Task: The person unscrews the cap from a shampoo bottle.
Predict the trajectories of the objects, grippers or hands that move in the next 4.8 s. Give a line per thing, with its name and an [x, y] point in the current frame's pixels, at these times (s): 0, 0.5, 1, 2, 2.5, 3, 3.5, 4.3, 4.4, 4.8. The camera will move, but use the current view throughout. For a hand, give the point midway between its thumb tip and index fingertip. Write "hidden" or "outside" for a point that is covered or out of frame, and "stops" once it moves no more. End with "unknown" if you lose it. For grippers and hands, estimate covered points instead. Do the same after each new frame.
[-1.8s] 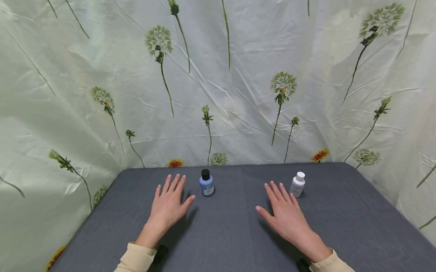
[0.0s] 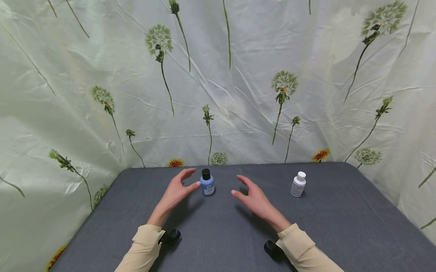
blue shampoo bottle: [208, 186] [208, 186] [208, 186] [208, 186] [208, 185] [208, 185] [209, 186] [215, 185] [215, 184] [220, 185]
black bottle cap: [206, 174] [206, 174] [206, 174] [206, 174] [206, 173] [206, 173] [207, 174] [213, 172] [214, 172] [219, 173]
left hand: [196, 177] [199, 174] [202, 172] [203, 172] [204, 173] [204, 173] [205, 172] [210, 171] [212, 171] [217, 172]
right hand: [233, 184] [224, 184] [216, 184] [207, 183] [205, 183] [205, 183] [206, 184] [211, 182] [213, 182] [218, 183]

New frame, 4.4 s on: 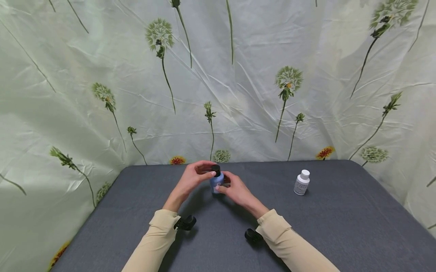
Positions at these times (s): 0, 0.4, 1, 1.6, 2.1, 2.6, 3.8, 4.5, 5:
blue shampoo bottle: [217, 183] [222, 183] [230, 187] [237, 189] [240, 192] [243, 197] stops
black bottle cap: [216, 170] [221, 171] [230, 174] [237, 176] [240, 177] [241, 182] stops
left hand: [214, 169] [219, 170] [228, 174] [235, 175] [239, 177] [240, 182] stops
right hand: [215, 180] [220, 181] [227, 185] [234, 186] [237, 189] [239, 194] stops

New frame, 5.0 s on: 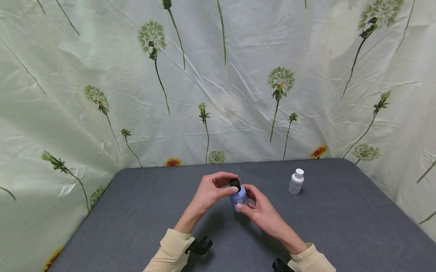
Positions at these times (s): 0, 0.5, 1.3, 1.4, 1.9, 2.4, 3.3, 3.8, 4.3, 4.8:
left hand: [236, 184] [235, 184] [231, 187] [231, 187] [228, 189] [231, 188] [228, 189] [230, 186] [230, 187] [229, 190]

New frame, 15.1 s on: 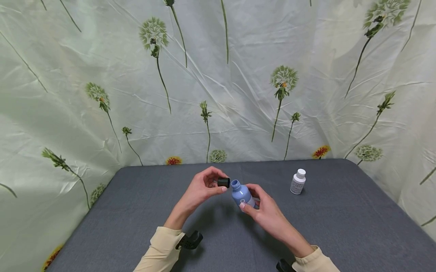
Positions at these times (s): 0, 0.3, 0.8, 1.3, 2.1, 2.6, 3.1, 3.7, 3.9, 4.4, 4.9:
blue shampoo bottle: [243, 196] [242, 196] [243, 196] [244, 195] [245, 195] [244, 196] [243, 196] [238, 192] [235, 189] [224, 186] [218, 184]
black bottle cap: [223, 182] [224, 183] [223, 182] [223, 183] [222, 187] [222, 189] [221, 189] [208, 189] [203, 188] [196, 187] [192, 186]
left hand: [225, 184] [226, 182] [227, 183] [225, 184] [223, 188] [222, 191] [223, 190] [209, 191] [204, 189] [197, 187] [192, 186]
right hand: [240, 196] [240, 195] [241, 195] [242, 192] [242, 193] [241, 194] [240, 193] [235, 190] [232, 188] [222, 185] [215, 182]

